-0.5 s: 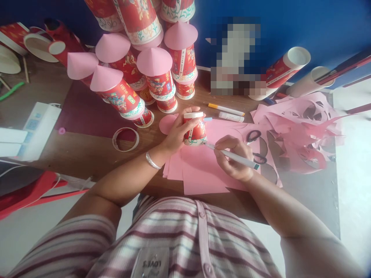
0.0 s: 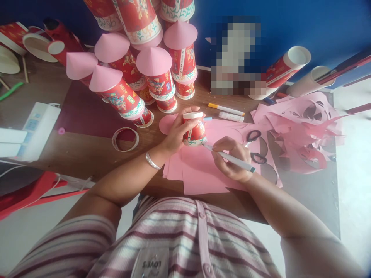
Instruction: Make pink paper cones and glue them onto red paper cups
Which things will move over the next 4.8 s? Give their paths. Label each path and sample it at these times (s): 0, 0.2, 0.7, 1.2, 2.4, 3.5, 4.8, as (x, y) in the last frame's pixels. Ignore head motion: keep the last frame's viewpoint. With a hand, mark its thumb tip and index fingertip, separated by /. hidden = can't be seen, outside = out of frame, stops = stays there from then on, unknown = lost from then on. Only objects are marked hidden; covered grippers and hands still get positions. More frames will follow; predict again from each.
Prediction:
red paper cup: (195, 129) (195, 129) (202, 139) (199, 143) stops
white marker with blue tip: (231, 158) (231, 158) (242, 140) (248, 127) (234, 121) (222, 120) (222, 120)
white pen with yellow cap: (226, 110) (226, 110) (226, 110) (226, 110) (226, 110) (226, 110) (266, 108)
left hand: (198, 120)/(199, 110) (197, 120)/(198, 110) (207, 144)/(210, 116) (204, 117)/(205, 110) (214, 122)/(211, 120) (206, 113)/(211, 114) (201, 116)/(205, 117)
right hand: (213, 151)/(215, 154) (213, 151)/(214, 153) (233, 138)/(230, 116) (239, 120)/(238, 122) (238, 117)/(234, 123) (239, 105)/(232, 108) (273, 110)/(275, 110)

